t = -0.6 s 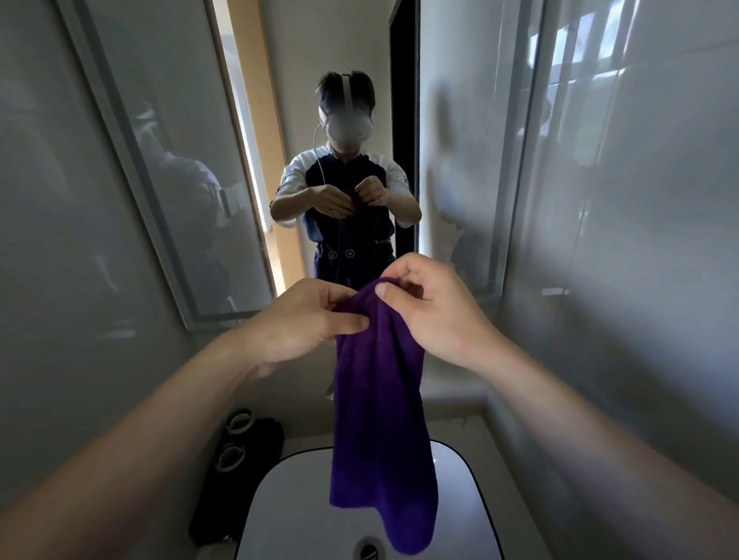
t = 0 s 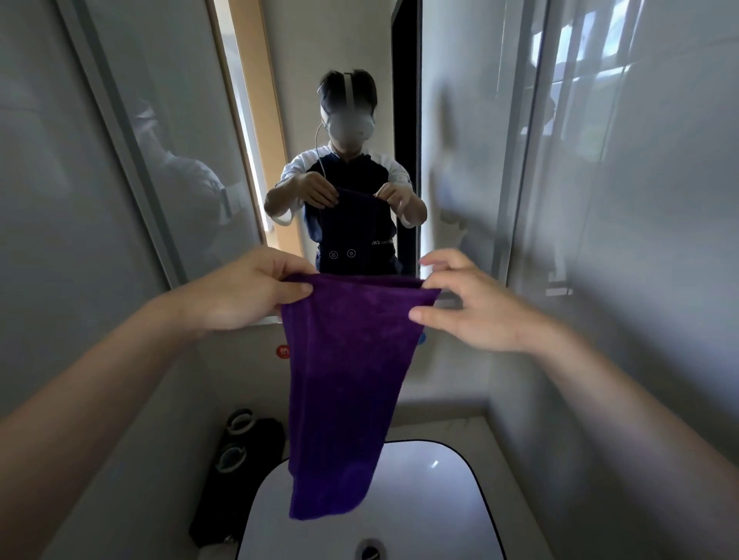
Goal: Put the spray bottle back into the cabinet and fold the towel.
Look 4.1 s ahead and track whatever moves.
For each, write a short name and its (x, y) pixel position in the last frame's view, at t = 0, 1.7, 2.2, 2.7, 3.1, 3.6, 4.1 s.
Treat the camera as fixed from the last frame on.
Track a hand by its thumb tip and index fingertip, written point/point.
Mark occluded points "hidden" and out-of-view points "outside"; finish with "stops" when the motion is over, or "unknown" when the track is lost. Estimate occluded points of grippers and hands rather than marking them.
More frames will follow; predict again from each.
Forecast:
purple towel: (349, 387) (352, 425) (384, 399) (384, 418) (368, 390) (353, 430) outside
left hand: (306, 289)/(326, 297) (293, 356)/(309, 357) (335, 370)/(398, 383) (337, 396)/(343, 386) (321, 373)/(320, 360) (328, 399)/(340, 406) outside/(205, 521)
right hand: (406, 316)/(414, 315) (338, 314)/(325, 313) (384, 320)/(372, 320) (421, 352)/(403, 369) (416, 331)/(417, 360) (372, 410)/(370, 365) outside/(247, 504)

